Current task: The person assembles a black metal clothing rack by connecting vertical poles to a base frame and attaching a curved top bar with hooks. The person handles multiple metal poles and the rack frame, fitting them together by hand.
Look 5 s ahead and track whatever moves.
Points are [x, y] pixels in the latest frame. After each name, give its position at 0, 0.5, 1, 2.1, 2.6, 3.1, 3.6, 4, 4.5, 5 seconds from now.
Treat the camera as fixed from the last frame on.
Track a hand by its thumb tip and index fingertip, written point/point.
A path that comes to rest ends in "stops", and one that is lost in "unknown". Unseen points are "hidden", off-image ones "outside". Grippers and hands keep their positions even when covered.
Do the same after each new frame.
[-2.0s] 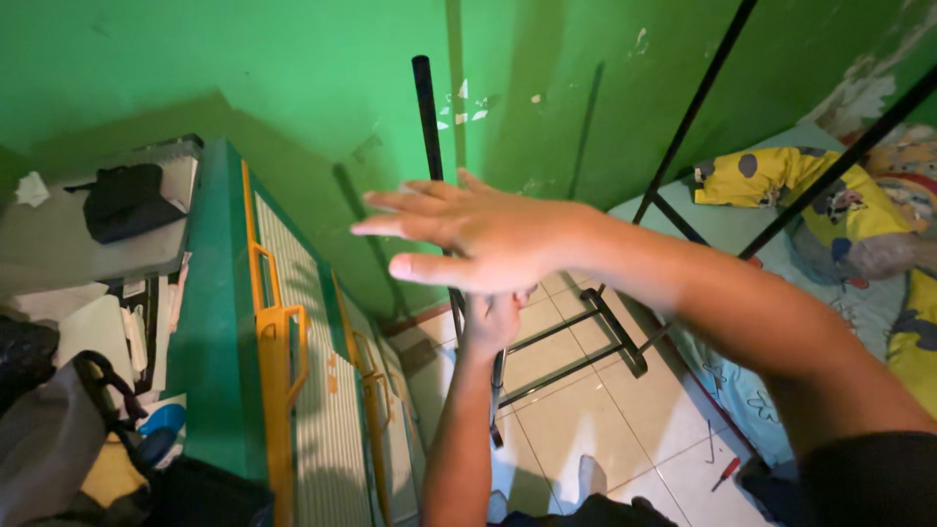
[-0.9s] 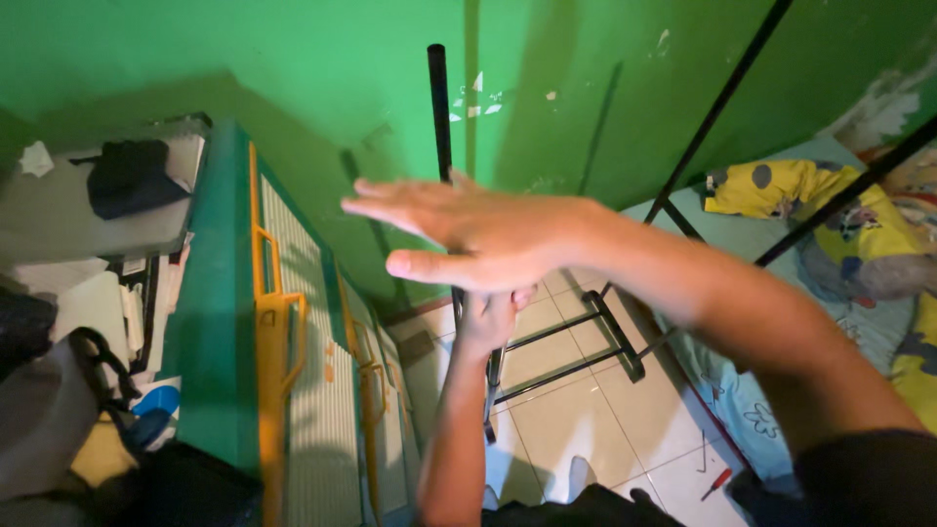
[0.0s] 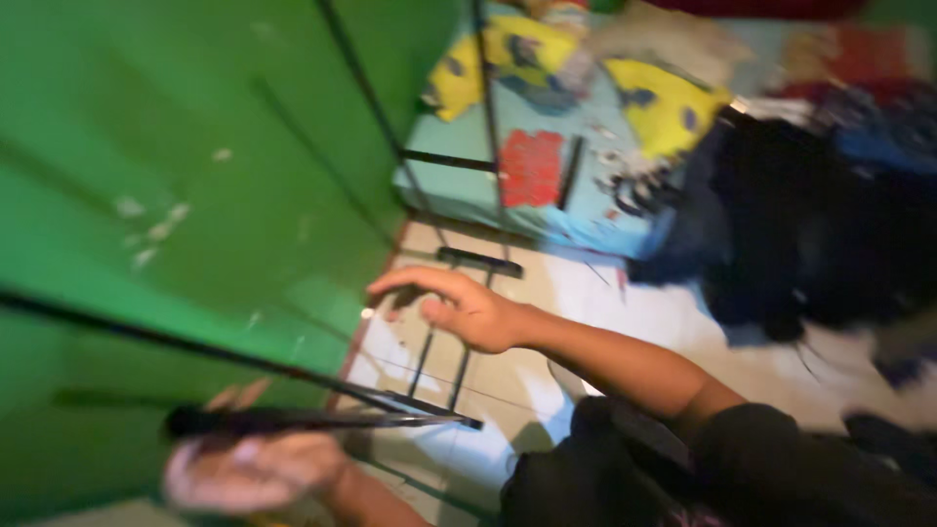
black curved corner piece with hooks: hidden [638, 162] [638, 162] [638, 162] [640, 184] [666, 202] [639, 222] [596, 275] [522, 308] [363, 283]
left hand: [281, 414]/[255, 381] [525, 256]/[523, 252] [650, 229]/[647, 232] [675, 160]/[664, 167] [659, 173]/[647, 175] [683, 189]/[673, 188] [669, 266]/[644, 263] [658, 333]/[650, 326] [592, 381]/[586, 368] [437, 518]/[419, 515]
right hand: [432, 307]/[385, 288] [657, 225]/[634, 229] [729, 181]/[713, 192] [754, 167]/[745, 174] [752, 176]/[744, 181] [730, 170]/[714, 179] [705, 178]/[687, 187] [656, 221]/[639, 230] [596, 318]/[567, 324] [376, 356]/[359, 354]

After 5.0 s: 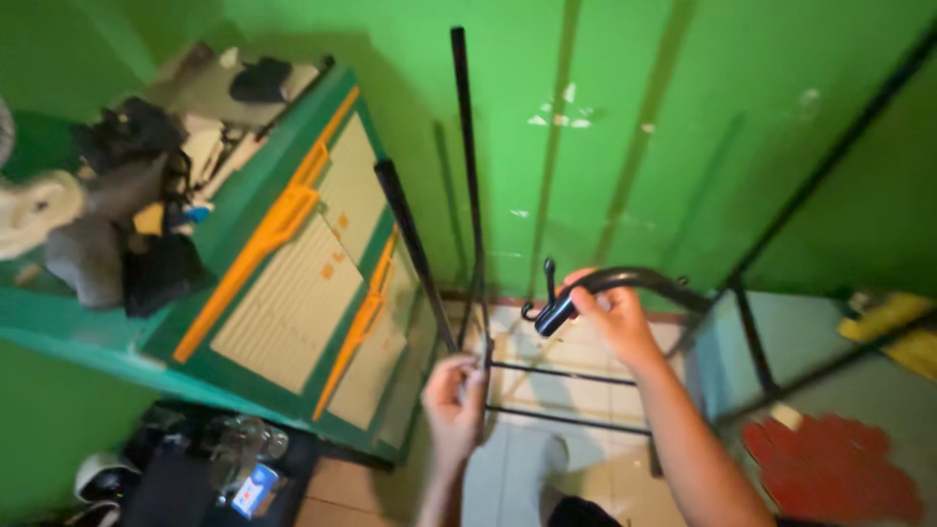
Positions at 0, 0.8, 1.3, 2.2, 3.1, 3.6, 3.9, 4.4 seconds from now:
black curved corner piece with hooks: [612, 277] [593, 111] [657, 204] [923, 479] [812, 503] [777, 519] [778, 526] [785, 519]
left hand: [477, 369]/[473, 358] [415, 197]/[407, 192] [594, 258]/[583, 239] [884, 490]/[882, 494] [804, 496]/[799, 511] [770, 513]/[767, 524] [778, 523]/outside [787, 515]/[785, 526]
right hand: [572, 293]/[568, 282] [558, 138]/[555, 131] [598, 227]/[601, 229] [878, 523]/[881, 519] outside [838, 521]/outside outside outside

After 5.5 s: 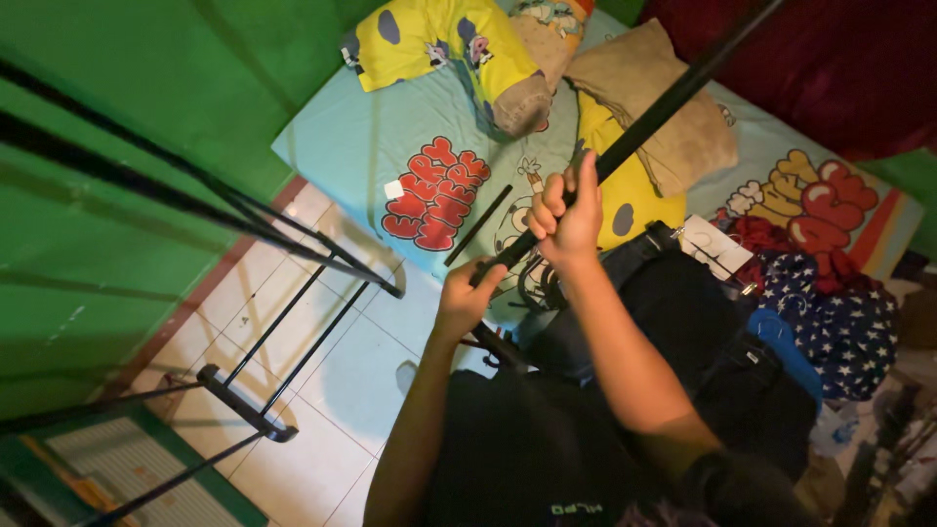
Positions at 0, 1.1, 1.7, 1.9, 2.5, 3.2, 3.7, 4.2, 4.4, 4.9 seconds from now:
black curved corner piece with hooks: [476, 319] [473, 287] [510, 271] [525, 275] [513, 269] [498, 262] [496, 270] [523, 297] [514, 295] [468, 316]
straight black metal tube: [615, 154] [646, 222] [579, 261] [559, 248] [579, 254] [604, 262] [656, 348] [696, 374] [687, 376] [660, 339]
left hand: [503, 269]/[504, 270] [517, 277]/[505, 258] [533, 283]/[524, 254] [560, 268]/[557, 250] [563, 271]/[559, 260] [502, 263]/[493, 252] [534, 249]/[512, 267] [579, 289]/[557, 297] [563, 281]/[542, 293] [502, 289]/[488, 311]
right hand: [599, 156]/[572, 186] [606, 209]/[587, 239] [588, 287]/[588, 281] [560, 264]/[562, 268] [532, 232]/[543, 195] [694, 319]/[693, 312] [656, 362]/[634, 367] [608, 340]/[599, 329] [596, 330]/[589, 340] [567, 336]/[577, 320]

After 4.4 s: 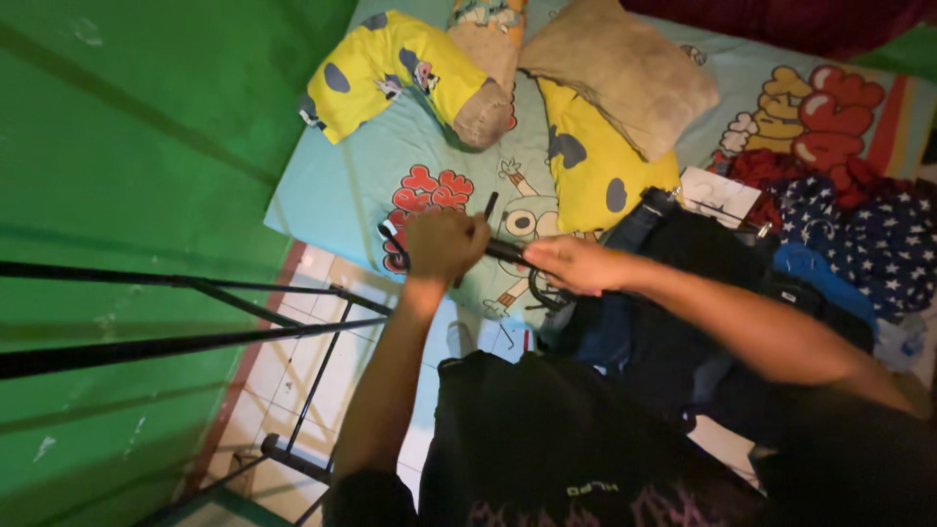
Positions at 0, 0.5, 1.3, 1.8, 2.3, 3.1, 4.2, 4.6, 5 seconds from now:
black curved corner piece with hooks: [439, 240] [415, 275] [427, 321] [464, 326] [470, 330] [403, 423] [365, 472] [352, 476] [370, 472]
straight black metal tube: [600, 272] [577, 248] [527, 258] [527, 274] [527, 283] [488, 331] [468, 365] [458, 371] [468, 370]
black curved corner piece with hooks: [534, 285] hidden hidden [569, 247] [593, 254] [581, 252] [579, 254] [567, 264] [564, 264]
left hand: [483, 215]/[470, 233] [441, 241]/[437, 268] [512, 268]/[502, 267] [539, 273]/[526, 281] [538, 273]/[527, 281] [504, 327]/[485, 342] [497, 352]/[471, 372] [497, 349]/[473, 367] [502, 353]/[480, 371]
right hand: [527, 256]/[528, 269] [508, 270]/[520, 254] [557, 252]/[561, 237] [578, 234]/[581, 225] [571, 233]/[579, 222] [571, 276]/[564, 261] [568, 307]/[554, 286] [555, 311]/[549, 293] [551, 315]/[548, 296]

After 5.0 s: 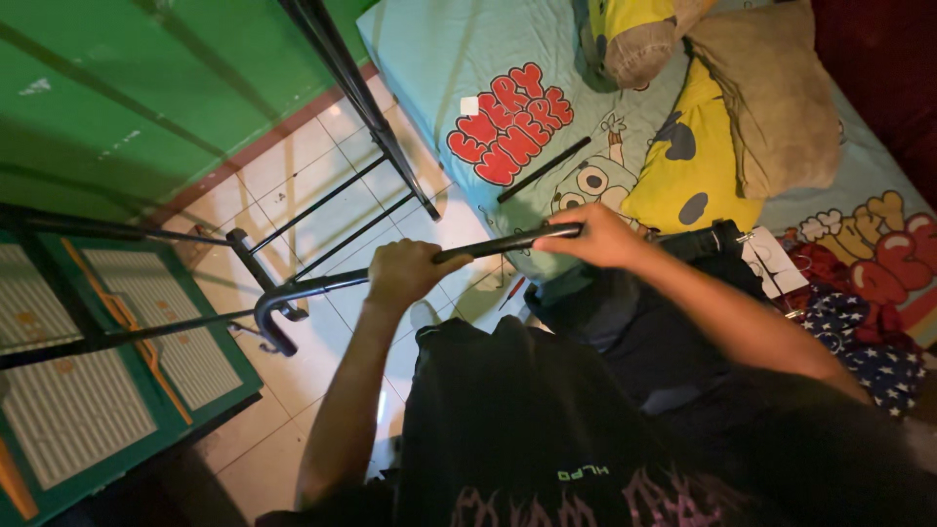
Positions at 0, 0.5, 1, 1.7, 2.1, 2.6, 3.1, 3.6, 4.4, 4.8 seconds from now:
black curved corner piece with hooks: [265, 307] [287, 315] [239, 337] [239, 319] [226, 313] [204, 309] [219, 311] [163, 380] outside outside
straight black metal tube: [425, 262] [431, 257] [405, 258] [399, 237] [392, 218] [371, 211] [371, 202] [351, 221] [284, 502] hidden
black curved corner piece with hooks: [565, 230] [557, 213] [562, 199] [590, 145] [574, 130] [553, 119] [548, 94] [541, 46] outside hidden
left hand: [470, 263]/[436, 274] [467, 257]/[436, 267] [442, 254]/[408, 244] [260, 295]/[250, 310] [239, 288]/[231, 306] [221, 280]/[204, 306] [213, 307]/[177, 324] [132, 384]/[108, 399] outside outside
right hand: [541, 247]/[546, 231] [532, 233]/[536, 223] [539, 209]/[541, 203] [592, 145]/[612, 119] [590, 131]/[588, 143] [565, 126]/[566, 157] [562, 103]/[564, 136] [584, 70]/[576, 92] [894, 183]/outside unknown

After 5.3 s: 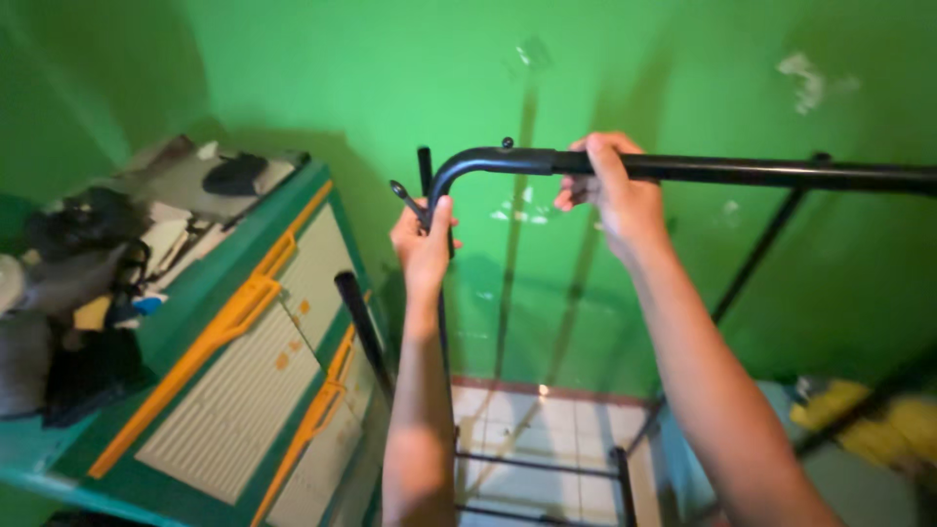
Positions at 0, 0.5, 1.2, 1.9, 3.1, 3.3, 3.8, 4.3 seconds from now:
black curved corner piece with hooks: [452, 167] [434, 52] [482, 50] [473, 70] [460, 109] [422, 96] hidden hidden
straight black metal tube: [747, 173] [662, 24] [630, 51] [602, 59] [689, 98] [630, 82] [511, 146] [519, 141]
black curved corner piece with hooks: hidden hidden hidden hidden [913, 87] [864, 57] [731, 120] [745, 91]
left hand: [445, 197]/[443, 203] [424, 92]/[426, 103] [415, 144]/[431, 136] [445, 167]/[448, 154] [447, 178]/[452, 191] [445, 187]/[446, 189] [663, 209]/[677, 200] [709, 209]/[727, 219]
right hand: [597, 132]/[579, 142] outside [449, 21]/[458, 58] [438, 44]/[449, 77] [495, 155]/[503, 111] [623, 190]/[621, 189] [727, 160]/[734, 159] [749, 134]/[740, 136]

